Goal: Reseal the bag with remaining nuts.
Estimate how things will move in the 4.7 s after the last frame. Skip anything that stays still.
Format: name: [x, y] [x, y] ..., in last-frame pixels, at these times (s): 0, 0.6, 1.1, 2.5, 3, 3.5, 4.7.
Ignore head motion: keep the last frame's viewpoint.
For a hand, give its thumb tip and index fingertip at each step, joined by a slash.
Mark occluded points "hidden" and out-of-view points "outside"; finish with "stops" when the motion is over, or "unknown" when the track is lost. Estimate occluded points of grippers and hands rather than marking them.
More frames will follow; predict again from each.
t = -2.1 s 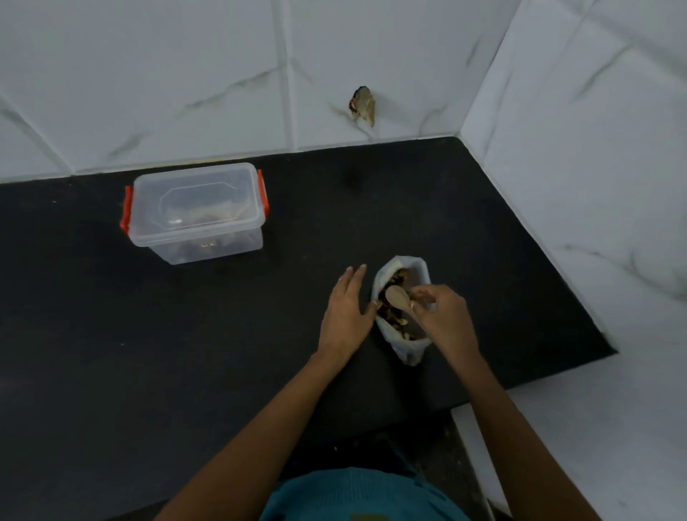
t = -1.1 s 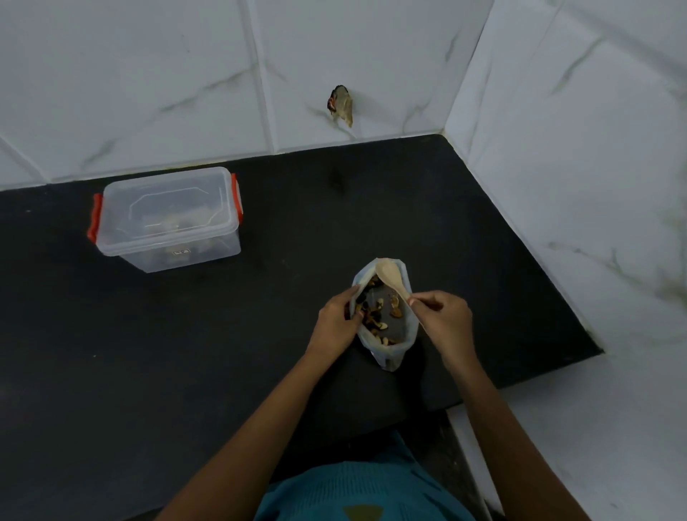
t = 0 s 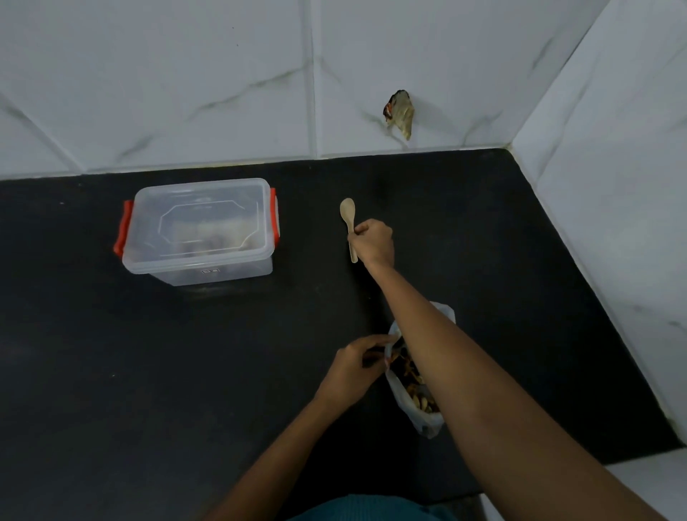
clear zip bag of nuts with blue seal: [412, 376] [415, 375] [426, 372] [403, 378] [405, 367] [406, 366] [410, 371]
left hand: [384, 360]/[395, 333] [386, 357]/[397, 333] [395, 333]/[403, 313] [358, 347]/[362, 345] [345, 335]/[345, 320] [346, 339]/[338, 333] [354, 343]/[358, 334]
right hand: [351, 235]/[354, 231] [364, 240]/[366, 240] [445, 338]/[444, 332] [453, 376]/[451, 361] [467, 372]/[471, 366] [474, 370]/[474, 361] [482, 376]/[487, 375]

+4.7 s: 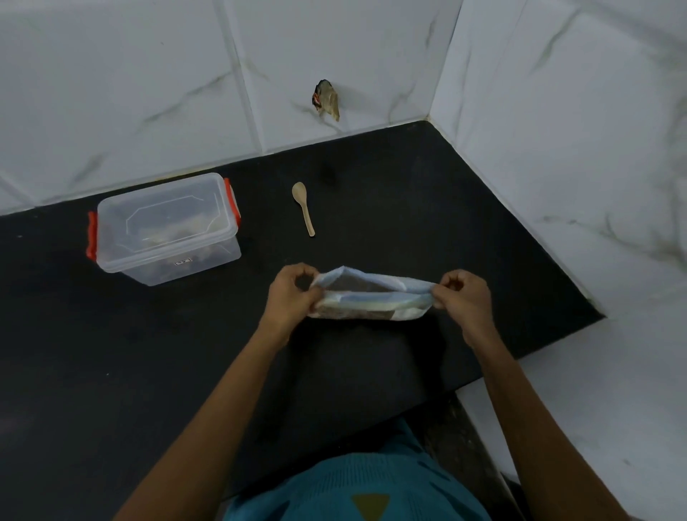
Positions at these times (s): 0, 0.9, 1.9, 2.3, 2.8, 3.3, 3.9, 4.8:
clear zip bag of nuts with blue seal: [372, 297] [374, 293] [379, 294] [382, 284] [384, 293] [383, 289] [383, 293] [381, 295]
left hand: [322, 287]/[323, 275] [311, 270]/[314, 275] [319, 277]/[325, 274] [314, 273]/[324, 265] [341, 283]/[346, 269] [313, 263]/[318, 256] [320, 269]/[326, 268] [320, 272]/[323, 271]
right hand: [433, 290]/[435, 287] [437, 280]/[437, 273] [435, 278]/[433, 275] [460, 280]/[437, 271] [429, 284]/[420, 272] [445, 282]/[447, 272] [445, 284]/[437, 288] [440, 277]/[434, 273]

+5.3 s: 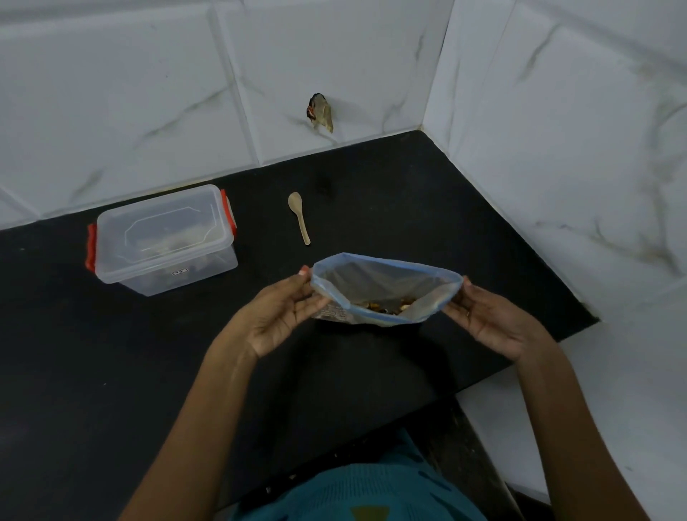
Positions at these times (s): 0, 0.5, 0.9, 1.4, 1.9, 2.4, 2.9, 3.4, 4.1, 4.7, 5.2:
clear zip bag of nuts with blue seal: [383, 292] [383, 298] [375, 304] [371, 308] [371, 302] [380, 295] [386, 297] stops
left hand: [311, 270]/[324, 271] [326, 289]/[336, 277] [315, 286]/[312, 277] [311, 268]/[311, 261] [310, 267]/[312, 261] [321, 274]/[326, 269] [322, 268]/[336, 269] [328, 288]/[334, 274] [312, 267]/[313, 261] [317, 266]/[324, 260] [316, 257]/[322, 253]
right hand: [459, 278]/[443, 276] [431, 289]/[426, 279] [444, 292]/[448, 282] [449, 287]/[433, 284] [450, 277]/[446, 275] [456, 275]/[448, 272] [461, 266]/[448, 263] [445, 296]/[442, 276] [459, 284]/[446, 281] [472, 265]/[465, 264] [475, 260]/[469, 251]

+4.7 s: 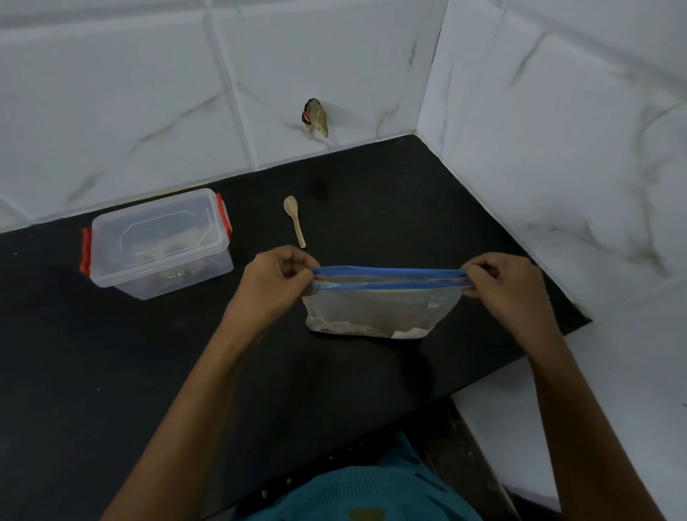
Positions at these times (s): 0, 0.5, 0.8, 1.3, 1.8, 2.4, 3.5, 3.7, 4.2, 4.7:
clear zip bag of nuts with blue seal: [379, 305] [380, 301] [379, 289] [375, 278] [377, 282] [380, 283] [383, 282] [383, 282] [384, 281] [388, 278]
left hand: [312, 268]/[319, 262] [311, 259]/[317, 256] [305, 252]/[317, 245] [309, 244]/[313, 241] [352, 241]/[341, 200] [428, 241]/[431, 235] [432, 242]/[432, 231] [434, 241]/[433, 230] [416, 239]/[416, 229] [402, 241]/[401, 225]
right hand: [465, 266]/[458, 266] [468, 262]/[462, 253] [469, 258]/[464, 249] [456, 246]/[453, 239] [450, 246]/[453, 237] [450, 250]/[448, 238] [457, 249]/[456, 239] [450, 252]/[449, 235] [451, 252]/[452, 227] [444, 253]/[443, 238]

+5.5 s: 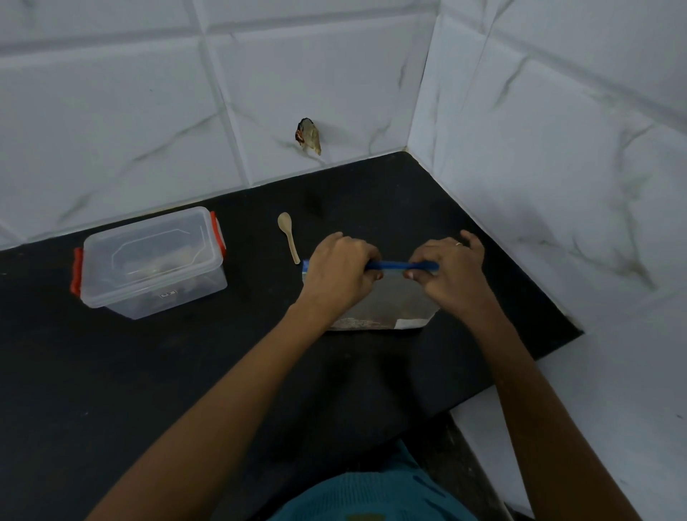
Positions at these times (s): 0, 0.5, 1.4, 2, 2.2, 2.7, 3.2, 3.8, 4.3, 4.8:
clear zip bag of nuts with blue seal: [382, 297] [380, 296] [371, 298] [366, 297] [364, 297] [362, 297] [361, 298] [361, 302] [358, 298] [360, 295]
left hand: [382, 263]/[382, 253] [381, 271]/[379, 250] [357, 277]/[354, 253] [346, 271]/[343, 259] [334, 277]/[334, 249] [327, 272]/[326, 261] [313, 276]/[316, 266] [314, 272]/[317, 260] [307, 271]/[307, 253] [317, 271]/[318, 260]
right hand: [408, 265]/[405, 256] [393, 260]/[389, 250] [382, 268]/[376, 263] [362, 264]/[356, 256] [362, 267]/[358, 257] [342, 268]/[336, 254] [345, 267]/[339, 258] [330, 267]/[323, 263] [335, 266]/[330, 254] [339, 277]/[334, 246]

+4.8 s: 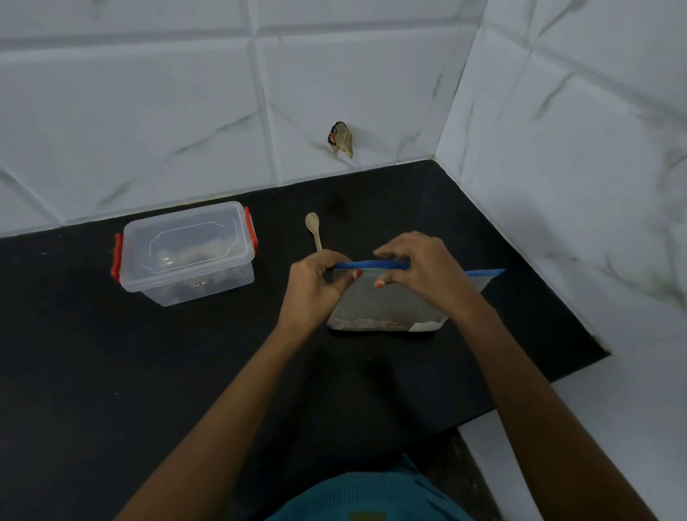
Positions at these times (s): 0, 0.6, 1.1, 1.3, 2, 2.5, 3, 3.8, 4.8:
clear zip bag of nuts with blue seal: [394, 298] [386, 295] [376, 292] [373, 293] [376, 300] [362, 312] [373, 315] [364, 333] [366, 342]
left hand: [353, 271]/[354, 260] [344, 264]/[346, 253] [333, 261]/[330, 242] [331, 259]/[330, 244] [378, 259]/[376, 258] [370, 284]/[370, 283] [371, 287]/[371, 279] [360, 319]/[362, 309] [350, 337]/[356, 325]
right hand: [375, 279]/[370, 248] [395, 283]/[389, 247] [414, 273]/[410, 262] [415, 286]/[408, 252] [427, 288]/[414, 262] [391, 299]/[383, 278] [393, 289]/[382, 286] [384, 316]/[384, 313] [386, 334]/[382, 329]

